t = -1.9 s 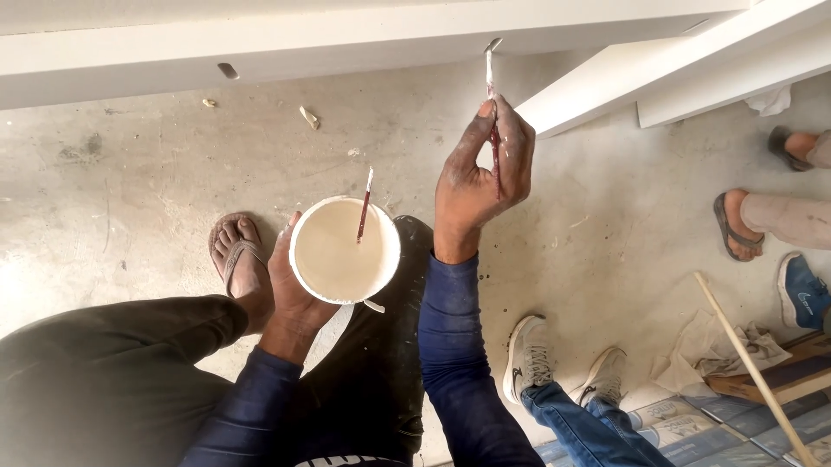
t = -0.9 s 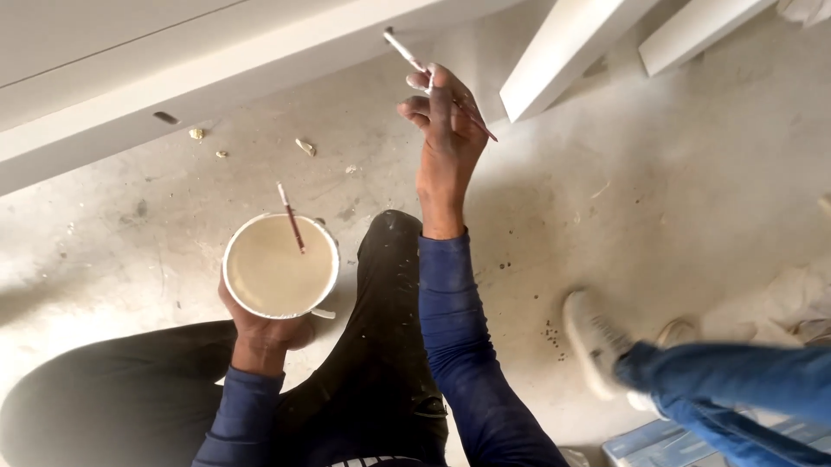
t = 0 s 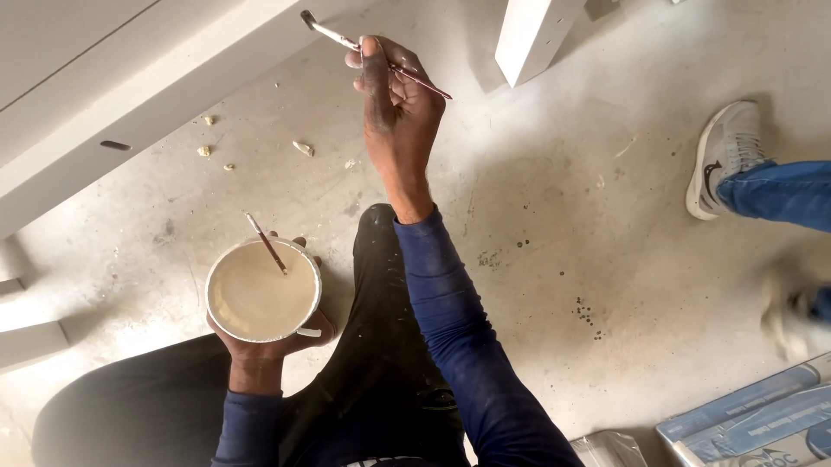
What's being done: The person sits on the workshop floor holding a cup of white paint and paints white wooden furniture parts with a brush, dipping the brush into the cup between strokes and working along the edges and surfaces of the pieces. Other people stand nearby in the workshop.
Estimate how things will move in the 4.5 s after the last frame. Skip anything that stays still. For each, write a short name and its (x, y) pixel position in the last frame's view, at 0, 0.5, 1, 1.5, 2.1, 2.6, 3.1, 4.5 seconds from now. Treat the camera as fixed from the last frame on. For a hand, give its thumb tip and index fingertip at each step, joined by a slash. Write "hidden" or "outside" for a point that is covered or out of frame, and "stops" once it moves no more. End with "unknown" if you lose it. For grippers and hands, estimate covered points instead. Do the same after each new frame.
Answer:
white paint cup: (264, 289) (277, 280) (325, 251) (328, 236) (314, 253) (324, 254) (322, 254) (316, 254)
long red-handled paintbrush: (380, 60) (391, 177) (370, 272) (380, 263) (382, 265) (390, 180) (371, 165) (363, 172)
thin red paintbrush with white tip: (266, 243) (281, 236) (337, 212) (340, 196) (334, 216) (341, 216) (338, 216) (332, 216)
left hand: (215, 278)/(258, 245) (228, 264)/(250, 235) (265, 232)/(310, 208) (268, 219)/(311, 198) (268, 226)/(315, 209) (281, 228)/(325, 211) (277, 230)/(319, 211) (274, 230)/(316, 212)
right hand: (370, 56)/(360, 45) (402, 173)/(388, 165) (339, 269)/(346, 261) (382, 265)/(377, 256) (381, 268)/(376, 262) (393, 194)/(393, 176) (360, 174)/(362, 157) (353, 177)/(354, 173)

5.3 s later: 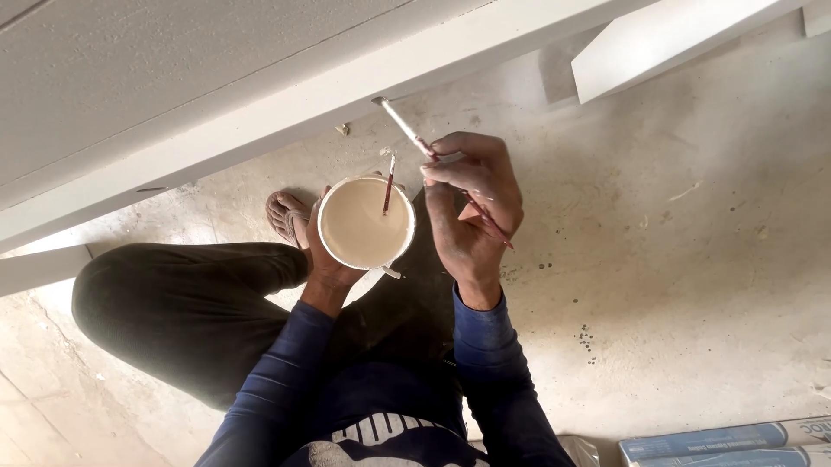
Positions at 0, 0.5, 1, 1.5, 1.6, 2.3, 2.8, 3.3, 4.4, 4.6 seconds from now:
long red-handled paintbrush: (445, 171) (441, 172) (445, 174) (440, 172) (439, 174) (435, 175) (434, 175) (441, 175) (596, 40) (596, 50)
right hand: (431, 171)/(430, 168) (429, 170)/(432, 170) (432, 174)/(433, 175) (424, 173)/(424, 171) (425, 176)/(421, 174) (421, 176)/(421, 174) (421, 176)/(422, 176) (426, 179)/(429, 175) (426, 88)/(574, 25) (427, 81)/(554, 36)

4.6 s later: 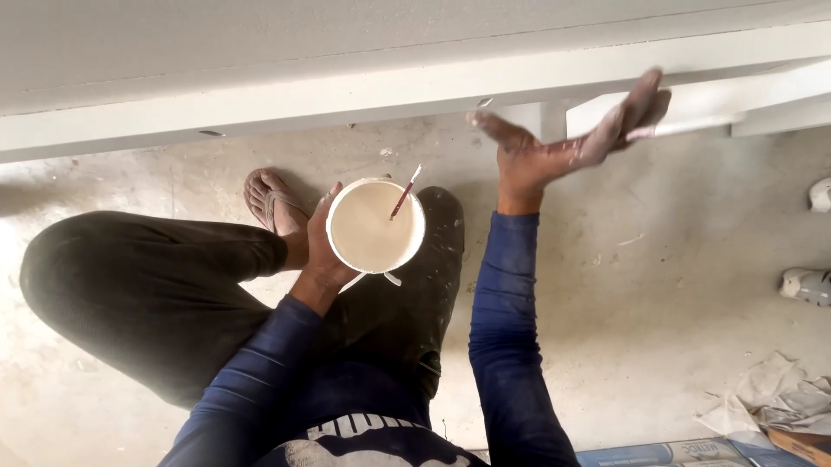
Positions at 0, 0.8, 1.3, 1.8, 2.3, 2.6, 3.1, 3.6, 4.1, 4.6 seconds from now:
white paint cup: (375, 226) (375, 225) (371, 252) (287, 278) (245, 244) (244, 233) (239, 240) (241, 234) (260, 226) (246, 223)
long red-handled paintbrush: (643, 134) (591, 202) (545, 254) (429, 185) (399, 261) (256, 305) (242, 279) (262, 280) (262, 287) (328, 207)
thin red paintbrush with white tip: (405, 192) (406, 192) (405, 221) (308, 236) (264, 204) (255, 195) (251, 207) (247, 201) (266, 191) (251, 188)
left hand: (337, 185)/(385, 182) (335, 185)/(390, 181) (327, 211)/(376, 203) (230, 250)/(290, 222) (188, 221)/(230, 208) (184, 213)/(227, 197) (178, 220)/(234, 195) (182, 215)/(234, 192) (207, 208)/(248, 194) (196, 205)/(243, 186)
right hand: (484, 117)/(621, 115) (487, 186)/(590, 185) (504, 245)/(546, 235) (404, 194)/(423, 166) (407, 271)/(398, 236) (245, 310)/(263, 286) (231, 274)/(228, 269) (247, 274)/(267, 277) (262, 291)/(264, 285) (339, 219)/(337, 207)

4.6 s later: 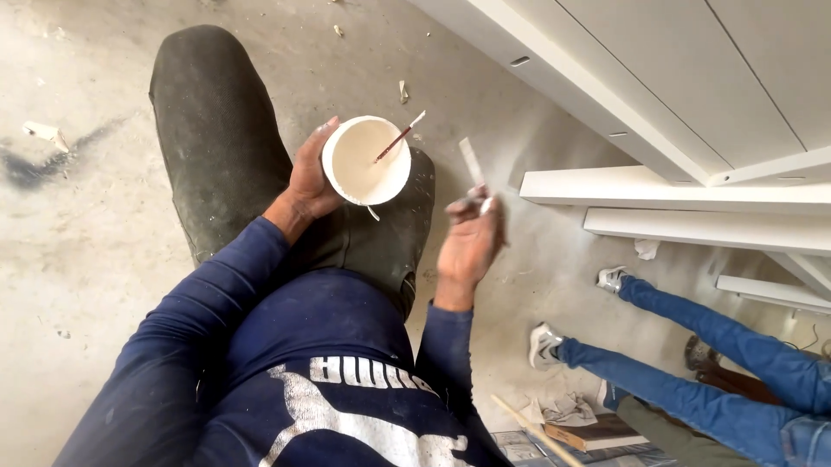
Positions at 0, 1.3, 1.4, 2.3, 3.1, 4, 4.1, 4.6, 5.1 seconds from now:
long red-handled paintbrush: (482, 191) (518, 128) (519, 129) (518, 128) (522, 126) (522, 140) (516, 163) (459, 222) (421, 218)
left hand: (332, 118)/(378, 127) (337, 124)/(366, 128) (336, 124)/(368, 129) (335, 122)/(372, 128) (333, 122)/(365, 127) (327, 116)/(359, 117) (329, 113)/(364, 115) stops
right hand: (495, 205)/(489, 194) (507, 129)/(520, 110) (510, 129)/(522, 109) (509, 128)/(523, 108) (514, 126)/(530, 105) (507, 151)/(524, 134) (502, 177)/(506, 168) (453, 228)/(464, 222) (417, 211)/(421, 207)

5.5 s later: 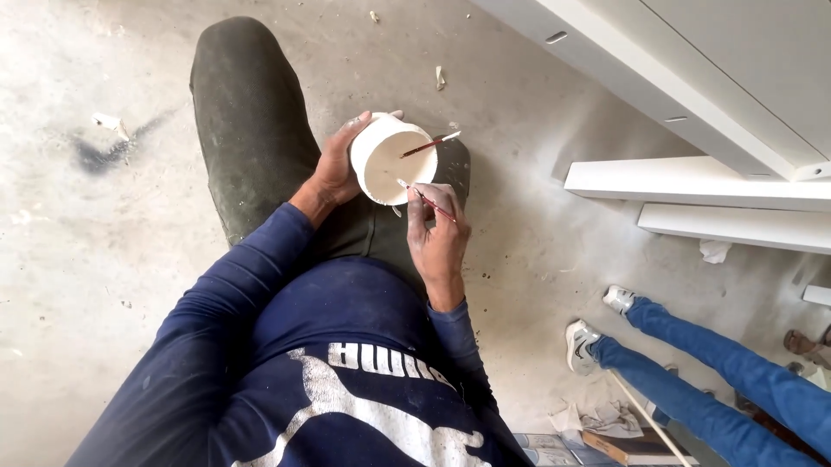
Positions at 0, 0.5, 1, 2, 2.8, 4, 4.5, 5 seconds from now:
white paint cup: (393, 160) (393, 156) (369, 157) (346, 166) (343, 165) (348, 159) (345, 158) (340, 155)
long red-handled paintbrush: (427, 201) (439, 212) (445, 207) (525, 113) (525, 112) (534, 118) (540, 116) (543, 116)
thin red paintbrush with white tip: (430, 144) (427, 138) (400, 132) (374, 146) (370, 144) (375, 138) (371, 137) (369, 134)
left hand: (365, 113)/(401, 118) (362, 111)/(399, 117) (345, 110)/(389, 121) (333, 119)/(376, 135) (328, 119)/(370, 133) (332, 113)/(373, 127) (332, 111)/(372, 128) (326, 109)/(364, 123)
right hand: (411, 192)/(416, 185) (440, 214)/(443, 211) (450, 207)/(442, 203) (519, 124)/(532, 109) (520, 117)/(526, 102) (526, 116)/(547, 103) (537, 114)/(545, 102) (541, 113)/(547, 101)

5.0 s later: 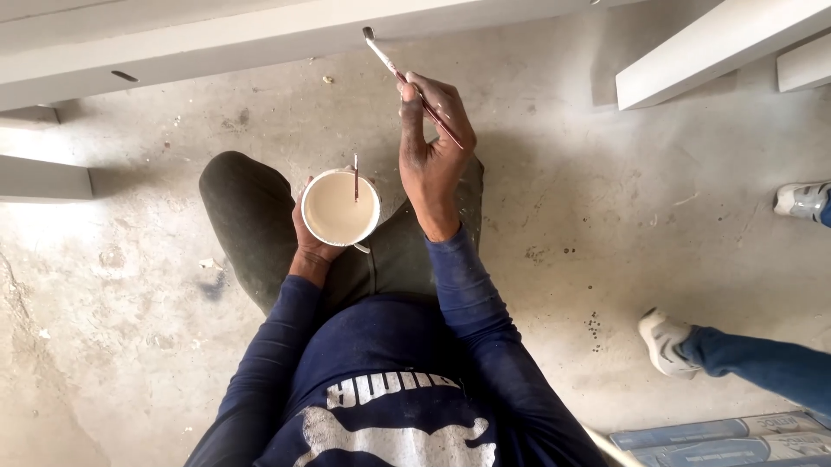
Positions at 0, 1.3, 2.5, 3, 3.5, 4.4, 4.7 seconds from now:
white paint cup: (340, 208) (337, 205) (354, 191) stops
long red-handled paintbrush: (414, 93) (421, 115) (385, 236) (419, 194) (435, 97) (432, 87) (434, 87)
thin red paintbrush with white tip: (356, 178) (352, 174) (368, 159) stops
right hand: (408, 94)/(408, 78) (423, 123)/(420, 107) (375, 239)/(375, 228) (436, 193)/(425, 187) (444, 114)/(442, 90) (434, 96)/(430, 75) (435, 96)/(431, 75)

